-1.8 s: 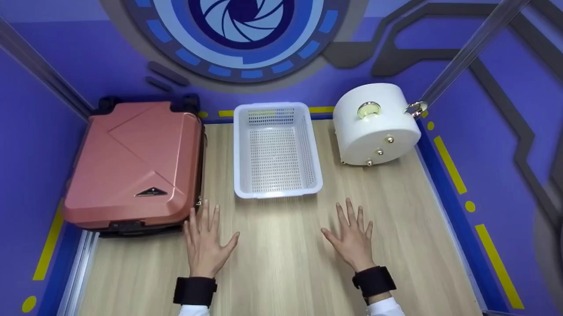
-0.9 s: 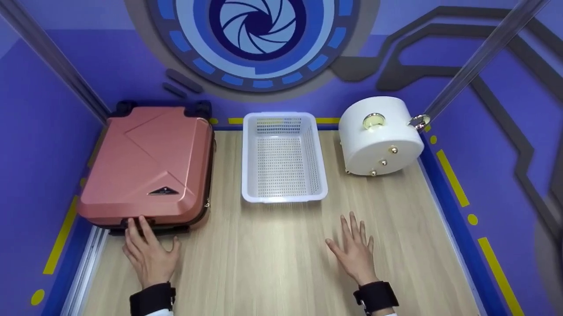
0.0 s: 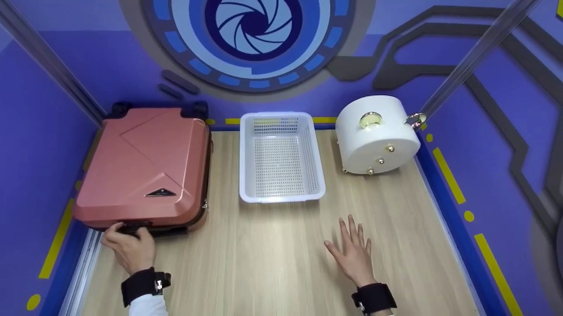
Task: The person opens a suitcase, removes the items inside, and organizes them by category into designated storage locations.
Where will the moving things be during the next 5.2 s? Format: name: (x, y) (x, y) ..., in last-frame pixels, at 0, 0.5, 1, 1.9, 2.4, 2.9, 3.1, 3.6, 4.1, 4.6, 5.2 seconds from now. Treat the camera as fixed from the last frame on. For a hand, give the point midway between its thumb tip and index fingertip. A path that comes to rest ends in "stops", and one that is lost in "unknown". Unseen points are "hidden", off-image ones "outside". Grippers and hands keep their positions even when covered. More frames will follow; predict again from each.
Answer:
pink hard-shell suitcase: (145, 168) (146, 168) (149, 170) (155, 186) (155, 186) (155, 186) (155, 186) (161, 187) (173, 187) stops
left hand: (134, 230) (127, 227) (138, 231) (155, 251) (154, 253) (158, 260) (161, 259) (165, 263) (174, 264) (181, 241) (219, 223)
right hand: (336, 233) (334, 233) (298, 234) (252, 222) (234, 210) (233, 211) (235, 213) (243, 222) (250, 224) (244, 228) (249, 228)

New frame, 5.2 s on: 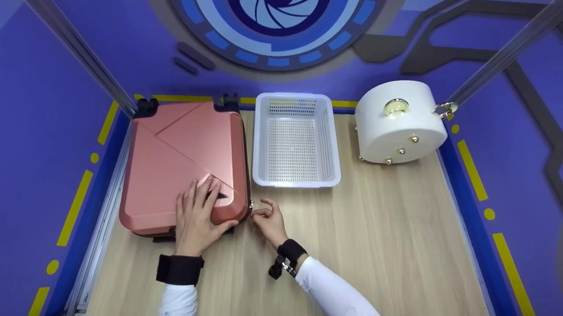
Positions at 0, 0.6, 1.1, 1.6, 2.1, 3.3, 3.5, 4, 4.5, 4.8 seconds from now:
pink hard-shell suitcase: (186, 167) (186, 167) (188, 167) (190, 166) (192, 165) (184, 172) (177, 169) (174, 164) (172, 163) (170, 160)
right hand: (260, 211) (257, 217) (258, 223) (255, 229) (253, 228) (254, 228) (247, 225) (242, 218) (244, 212) (248, 203)

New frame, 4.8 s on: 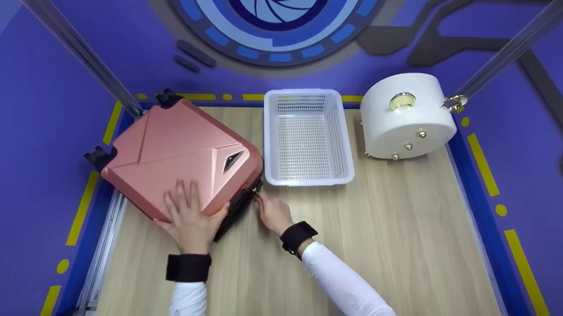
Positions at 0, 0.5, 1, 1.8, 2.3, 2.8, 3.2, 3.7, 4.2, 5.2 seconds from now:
left hand: (214, 197) (218, 192) (219, 189) (234, 242) (241, 219) (242, 218) (239, 229) (225, 246) (199, 248) (226, 225)
right hand: (261, 203) (254, 213) (238, 234) (228, 189) (222, 193) unknown

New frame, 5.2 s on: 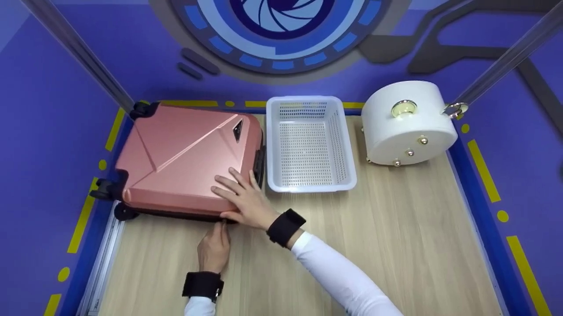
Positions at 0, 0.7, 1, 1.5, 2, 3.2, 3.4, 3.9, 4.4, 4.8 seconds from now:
left hand: (229, 232) (191, 231) (184, 234) (222, 229) (222, 230) (185, 249) (187, 247) (220, 235) (249, 224) (237, 227)
right hand: (220, 205) (230, 200) (233, 197) (248, 171) (227, 186) (217, 196) (202, 214) (222, 192) (229, 193) (232, 191)

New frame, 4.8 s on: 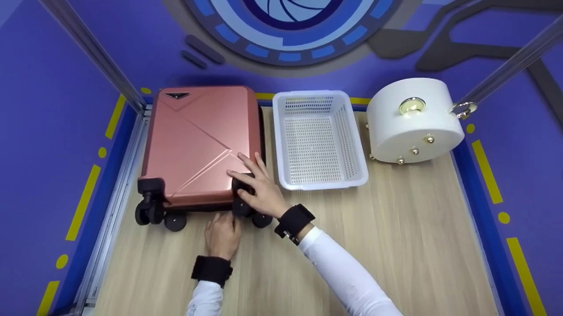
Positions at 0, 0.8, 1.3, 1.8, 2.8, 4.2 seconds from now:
left hand: (240, 221) (177, 225) (173, 223) (176, 234) (150, 198) (249, 199)
right hand: (237, 185) (239, 187) (238, 187) (246, 183) (246, 195) (277, 191)

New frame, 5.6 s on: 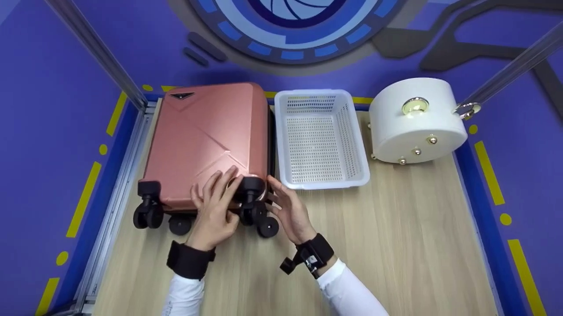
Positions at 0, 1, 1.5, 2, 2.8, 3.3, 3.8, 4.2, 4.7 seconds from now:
pink hard-shell suitcase: (209, 148) (198, 151) (180, 156) (164, 158) (162, 161) stops
white perforated plastic basket: (319, 140) (319, 140) (319, 140) (319, 140) (319, 140) (319, 140) (319, 140) (321, 140) (320, 157)
left hand: (238, 198) (181, 189) (119, 190) (76, 198) (61, 215) (85, 219) (221, 203) (298, 207) (295, 222)
right hand: (279, 184) (259, 207) (258, 221) (256, 224) (259, 223) (262, 222) (335, 193) (342, 196) (344, 216)

